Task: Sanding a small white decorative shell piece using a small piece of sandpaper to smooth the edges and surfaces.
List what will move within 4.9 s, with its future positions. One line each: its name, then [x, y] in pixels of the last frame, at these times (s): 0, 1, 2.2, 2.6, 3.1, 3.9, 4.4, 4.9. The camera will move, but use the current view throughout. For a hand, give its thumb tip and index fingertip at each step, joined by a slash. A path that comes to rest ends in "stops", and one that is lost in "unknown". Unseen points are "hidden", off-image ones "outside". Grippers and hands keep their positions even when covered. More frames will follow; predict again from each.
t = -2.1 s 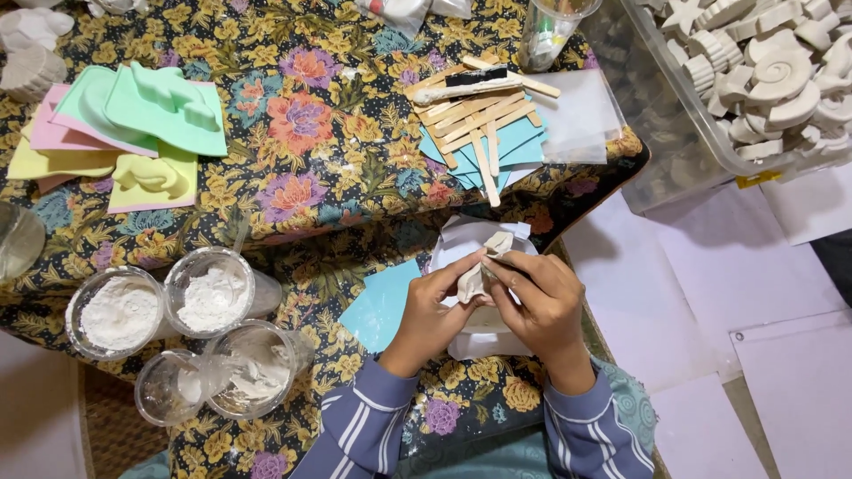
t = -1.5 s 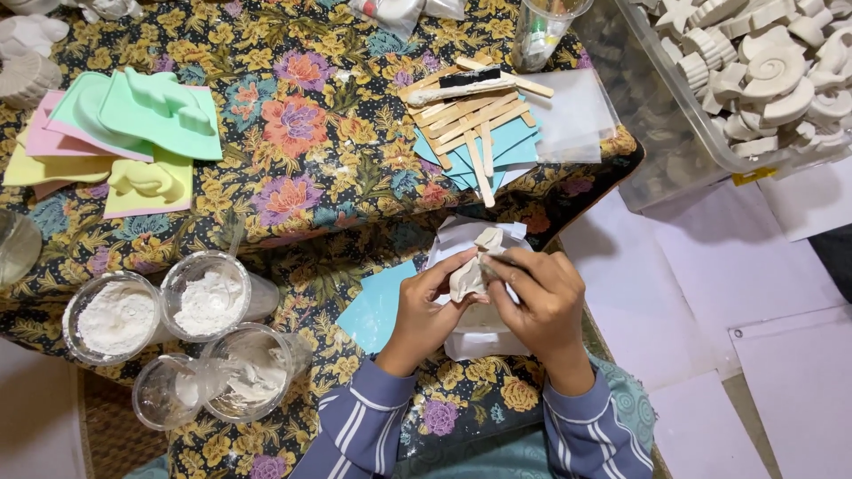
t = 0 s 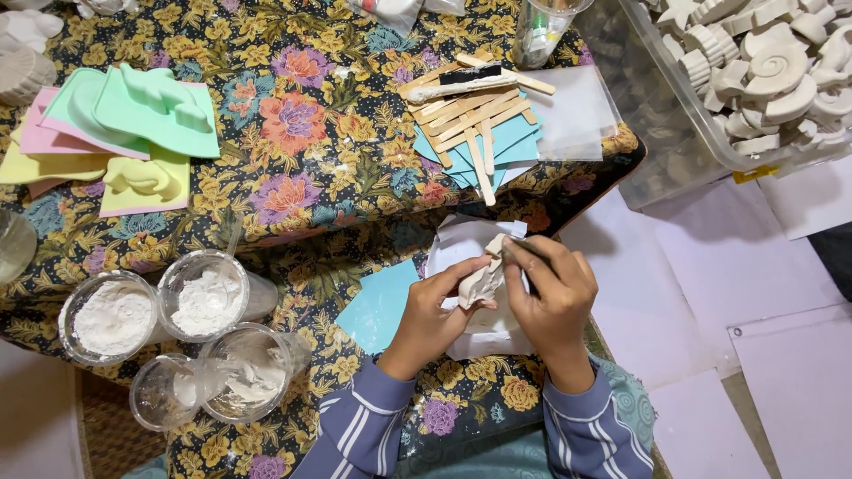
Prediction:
small white plaster shell piece: [483, 275] [480, 272] [459, 253] [452, 251] [470, 260] [480, 277] [490, 272] [494, 295]
dark folded sandpaper piece: [523, 247] [549, 275] [537, 287] [507, 318] [514, 291] [528, 289] [533, 304] [537, 310]
left hand: [493, 302]/[489, 261] [479, 295]/[477, 254] [467, 282]/[452, 243] [462, 282]/[440, 252] [471, 289]/[456, 265] [458, 271]/[478, 251] [484, 284]/[467, 232] [489, 291]/[493, 274]
right hand: [513, 252]/[505, 246] [504, 281]/[532, 227] [501, 283]/[507, 233] [494, 319]/[466, 264] [503, 297]/[499, 222] [481, 299]/[492, 260] [500, 292]/[502, 280] [496, 313]/[501, 295]

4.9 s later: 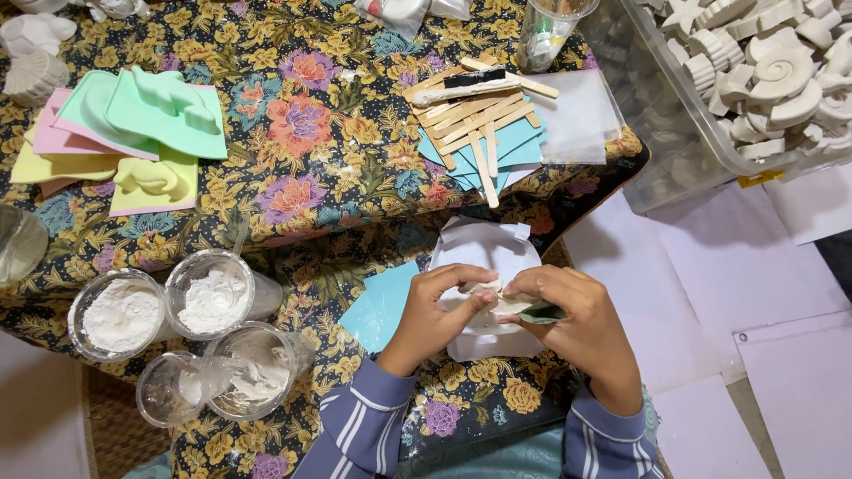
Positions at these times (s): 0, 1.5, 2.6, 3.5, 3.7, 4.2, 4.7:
small white plaster shell piece: [498, 297] [486, 264] [471, 264] [459, 259] [458, 257] [478, 275] [477, 272]
dark folded sandpaper piece: [541, 311] [510, 309] [497, 313] [512, 296] [510, 298] [538, 285] [541, 282]
left hand: [493, 292]/[497, 275] [483, 285]/[478, 260] [477, 277]/[463, 268] [460, 270]/[442, 268] [461, 268]/[440, 261] [459, 265]/[471, 246] [479, 291]/[474, 246]
right hand: [500, 315]/[505, 297] [494, 309]/[495, 242] [472, 329]/[478, 247] [498, 307]/[508, 226] [498, 316]/[512, 232] [495, 295]/[501, 275] [500, 277]/[496, 261]

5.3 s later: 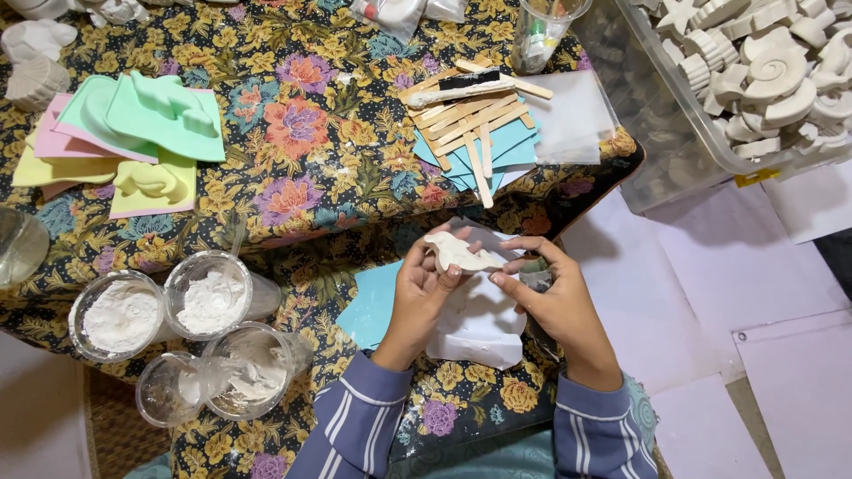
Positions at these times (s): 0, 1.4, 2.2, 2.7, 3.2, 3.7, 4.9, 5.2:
small white plaster shell piece: [462, 254] [440, 266] [444, 270] [438, 267] [441, 272] [438, 270] [451, 280] [453, 285]
dark folded sandpaper piece: [534, 275] [476, 290] [484, 277] [472, 283] [483, 270] [479, 276] [510, 258] [515, 265]
left hand: [460, 265]/[448, 224] [429, 281]/[435, 249] [436, 290]/[439, 256] [424, 284]/[434, 251] [426, 287]/[439, 252] [425, 285]/[436, 253] [436, 291]/[450, 259] [442, 302]/[454, 266]
right hand: [494, 279]/[502, 246] [464, 294]/[458, 284] [477, 279]/[466, 269] [469, 289]/[463, 282] [482, 279]/[471, 273] [477, 283]/[467, 278] [500, 260]/[491, 247] [496, 271]/[502, 243]

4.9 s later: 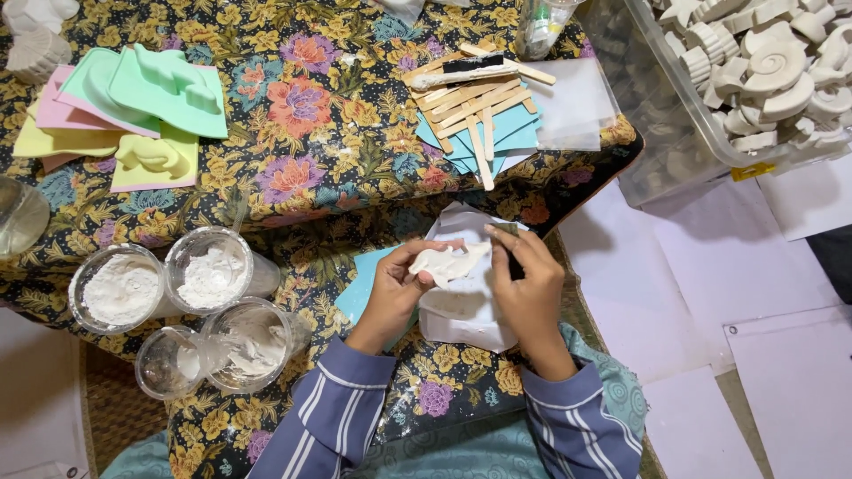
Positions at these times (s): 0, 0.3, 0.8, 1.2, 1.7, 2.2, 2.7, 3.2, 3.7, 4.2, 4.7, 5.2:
small white plaster shell piece: [449, 262] [450, 266] [442, 268] [440, 256] [433, 249] [429, 251] [429, 254] [433, 255] stops
dark folded sandpaper piece: [507, 242] [511, 249] [492, 264] [500, 260] [488, 251] [473, 261] [472, 265] stops
left hand: [433, 272]/[447, 243] [439, 282]/[452, 249] [415, 261]/[443, 238] [456, 262]/[446, 249] [439, 265]/[437, 223] [449, 274]/[420, 214] [454, 274]/[421, 215] [452, 279]/[422, 223] [455, 284]/[424, 225] [457, 286]/[427, 228] [456, 286]/[427, 229] [451, 282]/[422, 225]
right hand: [497, 245]/[488, 232] [493, 255]/[499, 227] [473, 264]/[472, 232] [476, 258]/[493, 228] [476, 261]/[479, 264] [468, 275]/[462, 270] [465, 276]/[458, 271] [465, 277]/[458, 271] [467, 276]/[462, 273] stops

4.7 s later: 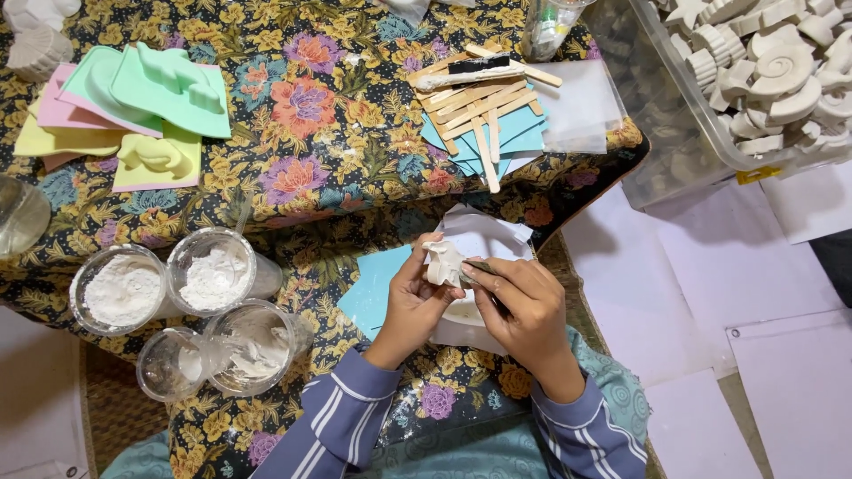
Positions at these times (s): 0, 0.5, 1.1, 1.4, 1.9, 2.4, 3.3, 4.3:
small white plaster shell piece: [443, 262] [438, 260] [454, 265] [457, 279] [437, 270] [436, 267] [436, 264] [444, 268]
dark folded sandpaper piece: [475, 271] [477, 271] [501, 260] [518, 245] [483, 263] [478, 270] [479, 268] [477, 277]
left hand: [460, 288]/[432, 229] [455, 283]/[427, 226] [471, 290]/[449, 230] [475, 290]/[456, 260] [466, 283]/[429, 251] [462, 281]/[429, 242] [462, 284]/[428, 239] [462, 290]/[438, 248]
right hand: [475, 279]/[470, 276] [471, 280]/[465, 280] [491, 263]/[483, 257] [477, 264]/[500, 236] [473, 277]/[466, 273] [473, 281]/[467, 276] [478, 277]/[470, 275] [472, 282]/[467, 279]

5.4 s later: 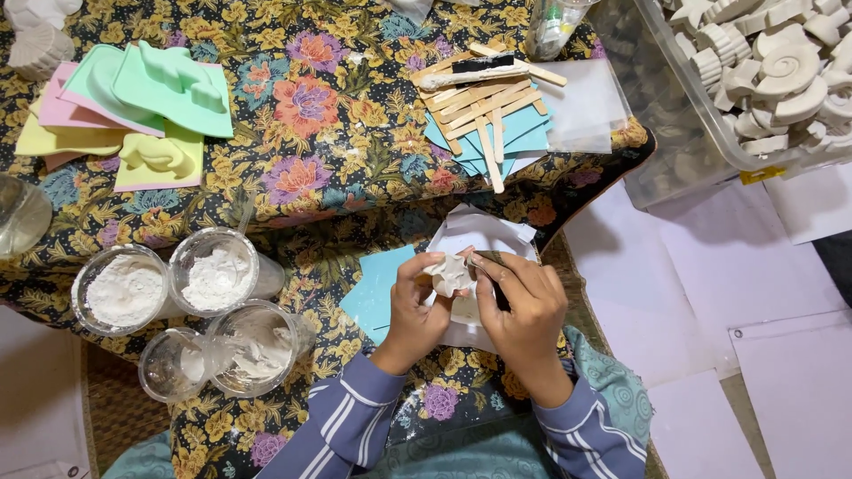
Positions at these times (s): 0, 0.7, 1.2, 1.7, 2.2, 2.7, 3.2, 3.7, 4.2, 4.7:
small white plaster shell piece: [449, 274] [440, 262] [445, 265] [436, 257] [444, 263] [441, 262] [457, 281] [435, 249] [443, 258] [444, 258]
dark folded sandpaper piece: [487, 261] [482, 260] [482, 261] [486, 261] [490, 263] [536, 249] [513, 256] [477, 266] stops
left hand: [456, 289]/[438, 256] [450, 278]/[420, 240] [457, 284]/[429, 241] [443, 274]/[414, 233] [459, 282]/[430, 236] [453, 275]/[424, 233] [470, 293]/[451, 264] [439, 268]/[421, 218] [451, 278]/[432, 228] [448, 276]/[430, 226]
right hand: [482, 267]/[478, 264] [480, 271]/[476, 265] [479, 273]/[478, 268] [481, 274]/[479, 271] [487, 272]/[484, 270] [518, 250]/[516, 244] [482, 262]/[490, 246] [477, 275]/[468, 272] stops

